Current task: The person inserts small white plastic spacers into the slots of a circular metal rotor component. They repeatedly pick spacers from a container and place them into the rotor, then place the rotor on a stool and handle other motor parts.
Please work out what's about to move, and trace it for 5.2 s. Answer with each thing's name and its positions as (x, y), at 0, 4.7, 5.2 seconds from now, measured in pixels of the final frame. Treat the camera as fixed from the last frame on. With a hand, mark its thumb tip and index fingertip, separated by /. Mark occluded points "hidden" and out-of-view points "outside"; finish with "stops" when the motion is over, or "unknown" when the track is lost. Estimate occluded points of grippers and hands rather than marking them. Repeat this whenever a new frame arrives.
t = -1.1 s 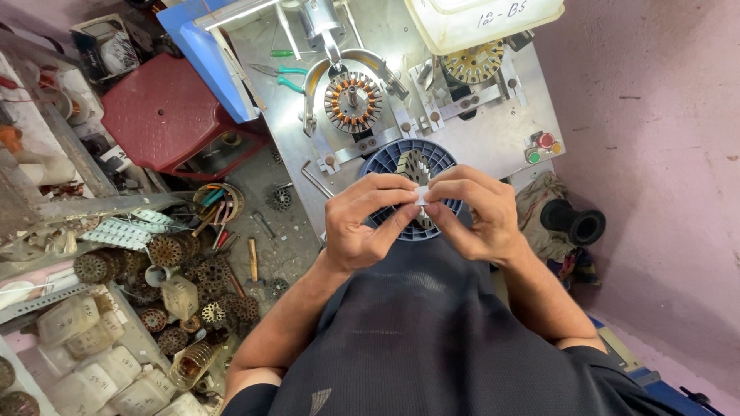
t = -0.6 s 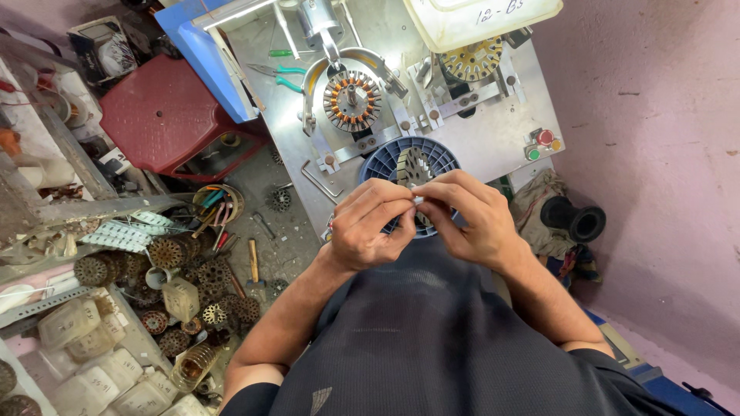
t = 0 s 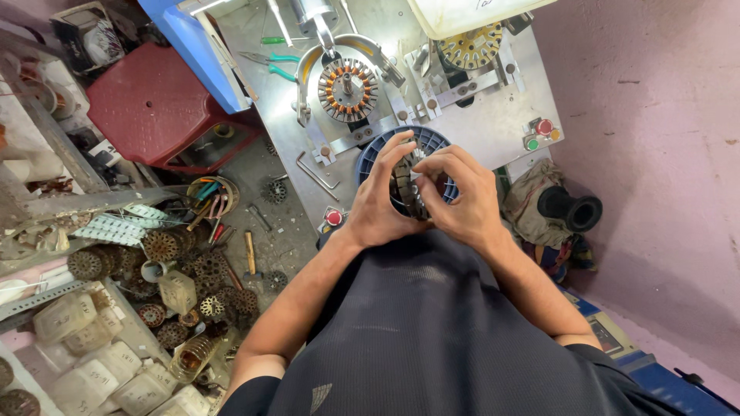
grey slotted metal rotor with shaft: (412, 185) (431, 193) (431, 193)
left hand: (434, 221)/(409, 142) (435, 168)/(430, 155) (432, 171)/(429, 159)

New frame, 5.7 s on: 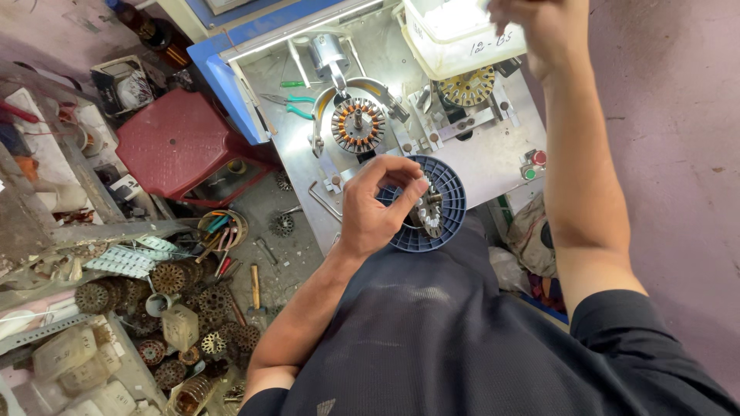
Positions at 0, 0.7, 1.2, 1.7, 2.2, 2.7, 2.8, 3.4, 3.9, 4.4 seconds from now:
grey slotted metal rotor with shaft: (428, 210) (428, 210) (428, 210) (428, 210) (414, 204) (415, 201) (415, 201) (416, 203) (423, 202) (426, 206)
small white plastic spacer: hidden (430, 190) (425, 205) (414, 200) (417, 191) (420, 200) (418, 201) hidden hidden hidden
left hand: (425, 182)/(418, 169) (426, 193)/(422, 186) (422, 215)/(418, 206) (413, 225)/(406, 199) (429, 247)/(406, 165) (433, 241)/(404, 173) (432, 243)/(403, 173) (432, 244)/(403, 173) (439, 246)/(409, 171) (440, 251)/(414, 173)

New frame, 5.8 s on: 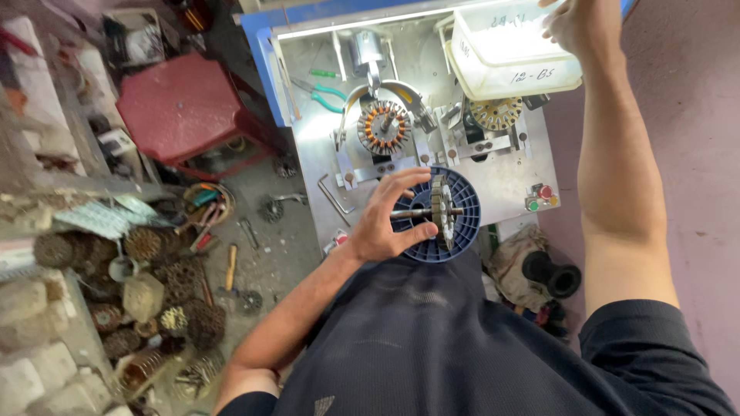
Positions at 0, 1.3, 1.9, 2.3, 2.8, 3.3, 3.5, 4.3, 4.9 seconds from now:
grey slotted metal rotor with shaft: (443, 211) hidden (426, 195) (430, 212) (432, 215) (438, 219) (441, 221) (461, 226) (449, 225)
small white plastic spacer: hidden (435, 197) (433, 218) (445, 201) (438, 205) hidden hidden hidden hidden
left hand: (438, 232)/(430, 178) (425, 205)/(413, 196) (426, 220)/(426, 217) (448, 253)/(432, 163) (450, 248)/(439, 183) (455, 253)/(445, 177) (456, 256)/(450, 175) (459, 252)/(468, 188) (463, 267)/(458, 244)
right hand: (561, 15)/outside (445, 198)/(454, 194) (437, 221)/(440, 209) (450, 204)/(454, 194) (442, 212)/(443, 203) (449, 213)/(449, 206) (454, 214)/(453, 207) (470, 240)/(468, 212) (490, 207)/(460, 200)

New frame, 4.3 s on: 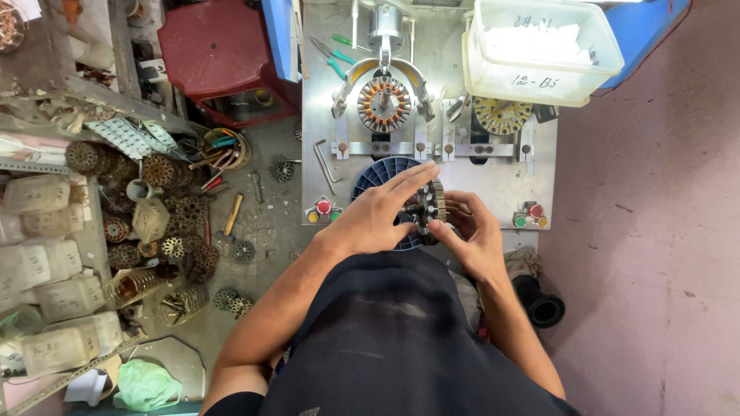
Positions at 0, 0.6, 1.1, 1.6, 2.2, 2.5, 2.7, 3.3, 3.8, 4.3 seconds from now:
grey slotted metal rotor with shaft: (430, 209) (411, 201) (276, 129) (209, 49) (206, 39) (215, 44) stops
translucent 12-BS tub of spacers: (541, 51) (541, 51) (541, 51) (541, 51) (541, 51) (541, 51) (541, 51) (556, 23) (479, 97) (390, 199)
yellowish 12-BS plastic lid: (527, 96) (527, 96) (527, 96) (527, 96) (527, 96) (527, 96) (527, 96) (541, 99) (461, 129) (461, 107)
left hand: (415, 232)/(437, 165) (402, 241)/(399, 213) (253, 121)/(247, 109) (206, 42)/(200, 40) (206, 39)/(200, 28) (249, 70)/(227, 49) (279, 123)/(268, 107) (288, 90)/(281, 84) (411, 67)/(398, 18) (309, 145)/(327, 86)
right hand: (434, 225)/(443, 198) (458, 192)/(432, 179) (301, 131)/(307, 107) (298, 164)/(310, 142) (340, 200)/(351, 185) (344, 181)/(352, 171) (406, 164)/(412, 157) (630, 32)/(627, 49) (551, 163)/(554, 110) (503, 171)/(525, 128)

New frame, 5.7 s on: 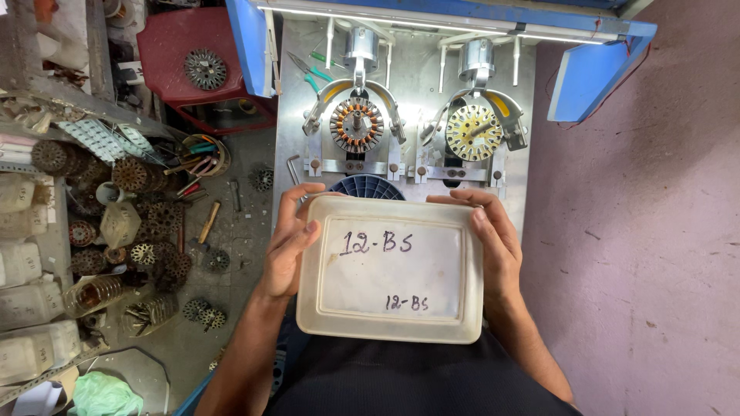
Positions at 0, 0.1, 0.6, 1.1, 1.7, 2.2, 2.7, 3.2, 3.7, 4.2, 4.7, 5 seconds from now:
grey slotted metal rotor with shaft: (205, 69) (205, 69) (205, 69) (205, 69) (205, 69) (205, 69) (208, 62) (176, 102) (310, 212) (405, 219) (466, 202) (456, 200)
yellow and green slotted rotor with shaft: (474, 132) (474, 132) (474, 132) (474, 132) (474, 132) (474, 132) (474, 132) (474, 132) (474, 132) (522, 130) (518, 185) (495, 201)
translucent 12-BS tub of spacers: (391, 270) (387, 272) (342, 234) (180, 178) (142, 75) (133, 51) (140, 61) stops
yellowish 12-BS plastic lid: (391, 269) (387, 271) (338, 228) (156, 175) (122, 73) (127, 45) (135, 57) stops
left hand: (315, 223)/(323, 186) (316, 224)/(323, 190) (285, 277)/(271, 219) (112, 229)/(133, 200) (134, 86)/(151, 105) (187, 69)/(179, 68) (186, 40)/(190, 50) (117, 40)/(149, 65) (282, 185)/(291, 191) (415, 208)/(403, 210) (475, 200)/(462, 201) (454, 201)/(452, 198)
right hand: (475, 215)/(456, 199) (468, 214)/(455, 192) (413, 244)/(420, 184) (311, 193)/(330, 151) (381, 214)/(420, 209) (376, 216)/(410, 213) (375, 218)/(412, 216) (340, 194)/(371, 176) (457, 159)/(470, 148) (572, 97)/(558, 116) (601, 142)/(572, 157) (576, 169)/(551, 179)

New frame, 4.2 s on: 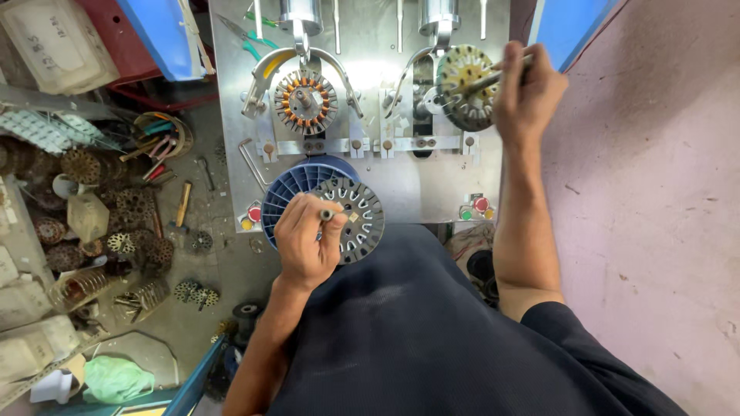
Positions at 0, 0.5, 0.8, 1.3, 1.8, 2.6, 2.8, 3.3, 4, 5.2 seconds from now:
grey slotted metal rotor with shaft: (345, 221) (426, 175) (418, 171) (421, 167) (421, 167) (421, 167) (421, 167) (421, 167) (421, 167) hidden
yellow and green slotted rotor with shaft: (471, 88) (472, 152) (454, 171) (390, 191) (321, 193) (316, 196) (312, 188) (272, 188) (231, 222) (281, 163)
round polished steel die: hidden hidden hidden hidden outside outside outside (391, 189) (331, 258) (336, 216)
left hand: (347, 212)/(338, 213) (433, 172)/(421, 174) (416, 173)/(414, 169) (336, 165)/(402, 131) (266, 155)/(333, 136) (266, 155)/(333, 136) (245, 168)/(318, 128) (225, 231)/(215, 151) (242, 312)/(127, 224) (295, 201)/(231, 153)
right hand: (511, 48)/(500, 72) (543, 100)/(515, 121) (524, 131)/(500, 144) (425, 140)/(412, 149) outside outside outside (387, 194)/(371, 163) (324, 262)/(346, 235) (335, 211)/(330, 171)

